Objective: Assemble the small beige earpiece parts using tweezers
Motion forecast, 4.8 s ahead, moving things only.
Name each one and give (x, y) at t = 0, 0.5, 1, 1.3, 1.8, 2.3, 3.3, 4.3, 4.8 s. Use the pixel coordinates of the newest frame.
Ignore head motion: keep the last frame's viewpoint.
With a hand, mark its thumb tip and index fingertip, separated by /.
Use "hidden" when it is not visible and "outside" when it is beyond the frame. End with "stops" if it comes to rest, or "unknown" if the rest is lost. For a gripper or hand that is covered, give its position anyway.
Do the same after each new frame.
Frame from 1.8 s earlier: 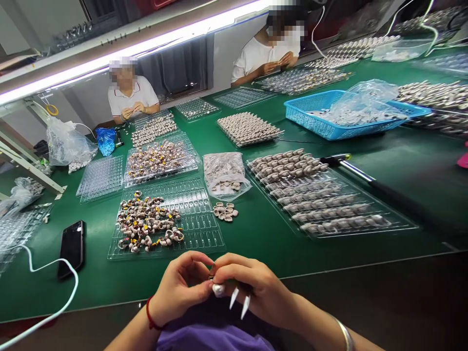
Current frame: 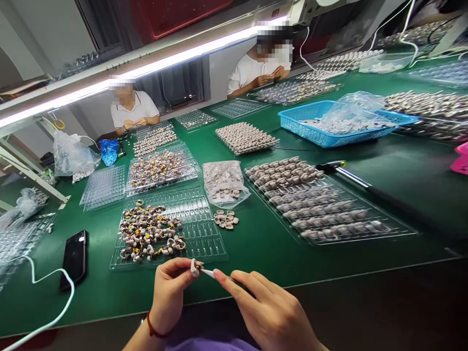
white-tipped black tweezers: (225, 280) (247, 247) (242, 218) (246, 225) (250, 271) (254, 275) (248, 281) (246, 285) (250, 288)
beige clip earpiece: (196, 267) (195, 267) (197, 268) (197, 266) (205, 270) (202, 271) (212, 279) (217, 275) (219, 277)
small beige earpiece cover: hidden hidden hidden (236, 224) (226, 269) (228, 277) (216, 277) (213, 278) (216, 281)
left hand: (200, 271)/(195, 264) (199, 270)/(193, 266) (200, 269)/(194, 267) (201, 267)/(195, 264) (209, 273)/(203, 268) (208, 273)/(202, 268) (215, 283)/(208, 274) (217, 286)/(213, 277) (217, 288)/(215, 280)
right hand: (239, 285)/(215, 271) (243, 249)/(235, 238) (236, 220)/(237, 222) (234, 229)/(238, 231) (228, 269)/(230, 272) (235, 275)/(226, 281) (218, 279)/(215, 276) (216, 278)/(211, 278) (220, 281)/(212, 281)

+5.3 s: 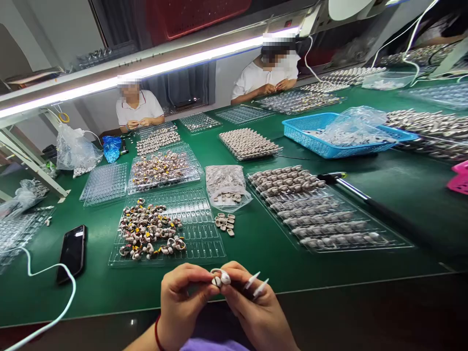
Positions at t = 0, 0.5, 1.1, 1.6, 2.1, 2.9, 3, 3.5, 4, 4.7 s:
white-tipped black tweezers: (251, 291) (251, 289) (252, 290) (252, 291) (244, 287) (255, 310) (251, 306) (258, 309) (257, 316) (265, 324)
beige clip earpiece: (221, 278) (221, 280) (221, 282) (220, 286) (232, 289) (241, 314) (237, 307) (223, 298) (228, 306) (231, 302)
left hand: (218, 289)/(217, 283) (220, 291)/(217, 285) (219, 292)/(218, 286) (219, 290)/(219, 295) (220, 291)/(223, 289) outside/(231, 279) outside/(218, 282) (219, 286)/(212, 300) (226, 297)/(214, 306) (251, 326)/(243, 279)
right hand: (220, 282)/(214, 285) (219, 283)/(215, 285) (219, 286)/(217, 289) (214, 291)/(226, 303) (219, 294)/(216, 299) (232, 311)/(217, 308) (227, 299)/(216, 290) (232, 298)/(213, 277) (230, 305)/(217, 285) (237, 306)/(222, 291)

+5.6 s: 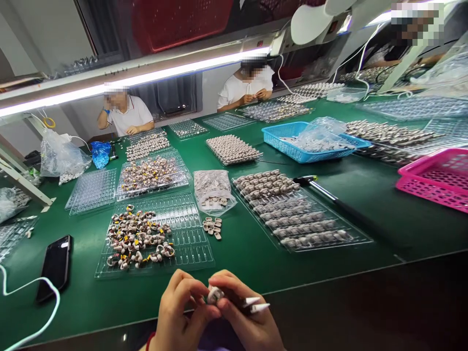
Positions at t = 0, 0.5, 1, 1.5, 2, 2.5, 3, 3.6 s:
white-tipped black tweezers: (246, 306) (237, 299) (227, 292) (177, 224) (178, 224) (178, 229) stops
beige clip earpiece: (214, 295) (212, 303) (199, 286) (162, 228) stops
left hand: (215, 304)/(211, 303) (212, 303)/(200, 301) (202, 279)/(209, 276) (164, 229)/(171, 224) (166, 227)/(174, 225) (168, 230)/(173, 233) (167, 230)/(172, 231) (164, 228)/(167, 232)

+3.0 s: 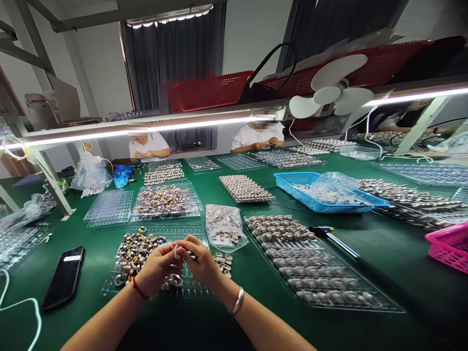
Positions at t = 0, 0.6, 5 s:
left hand: (181, 251)/(185, 254) (179, 248)/(180, 254) (146, 227)/(145, 227)

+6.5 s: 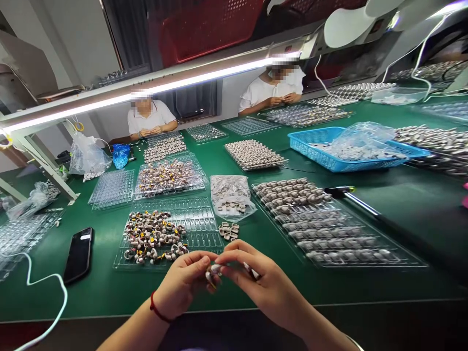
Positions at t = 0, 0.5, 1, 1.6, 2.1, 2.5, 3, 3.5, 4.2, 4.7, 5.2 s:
white-tipped black tweezers: (252, 272) (253, 273) (252, 275) (247, 283) (253, 287) (253, 289) (255, 295) (258, 302) (258, 292) (256, 285) (248, 293)
beige clip earpiece: (214, 276) (218, 268) (219, 271) (213, 273) (218, 275) (215, 274) (217, 278) (218, 290) (217, 287) (220, 280) (215, 274)
left hand: (212, 259)/(219, 262) (216, 281)/(210, 269) (214, 276)/(212, 268) (215, 277)/(214, 273) (221, 285)/(219, 281) (218, 280)/(216, 282) (214, 281)/(220, 274) (212, 284)/(225, 282) (212, 288)/(213, 278) (219, 286)/(214, 274) (217, 283)/(214, 273)
right hand: (222, 267)/(215, 267) (223, 264)/(222, 271) (223, 264)/(218, 266) (220, 276)/(211, 268) (222, 275)/(219, 275) (220, 277)/(218, 277) (222, 280)/(217, 278) (221, 289)/(219, 297) (222, 285)/(216, 284) (228, 272)/(220, 272) (222, 278)/(221, 281)

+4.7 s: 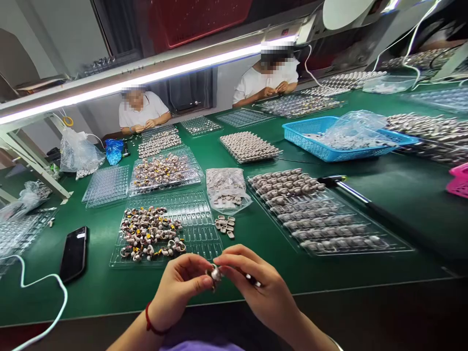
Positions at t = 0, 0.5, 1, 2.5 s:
white-tipped black tweezers: (252, 280) (245, 287) (242, 289) (232, 268)
left hand: (215, 282)/(211, 270) (214, 278)/(210, 268) (213, 276)/(216, 270) (203, 278)/(208, 273)
right hand: (224, 267)/(216, 268) (218, 274)/(217, 277) (222, 274)/(211, 275) (207, 269)/(214, 279)

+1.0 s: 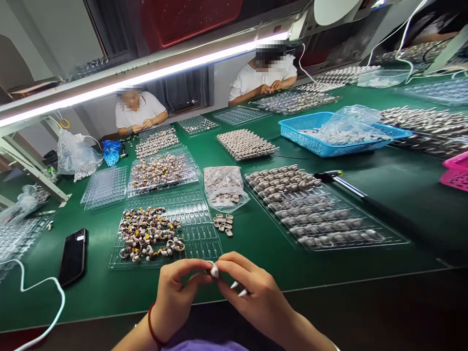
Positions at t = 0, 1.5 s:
white-tipped black tweezers: (240, 288) (230, 267)
left hand: (211, 275)/(214, 270) (202, 278)/(207, 273)
right hand: (220, 273)/(209, 275) (206, 269)/(212, 279)

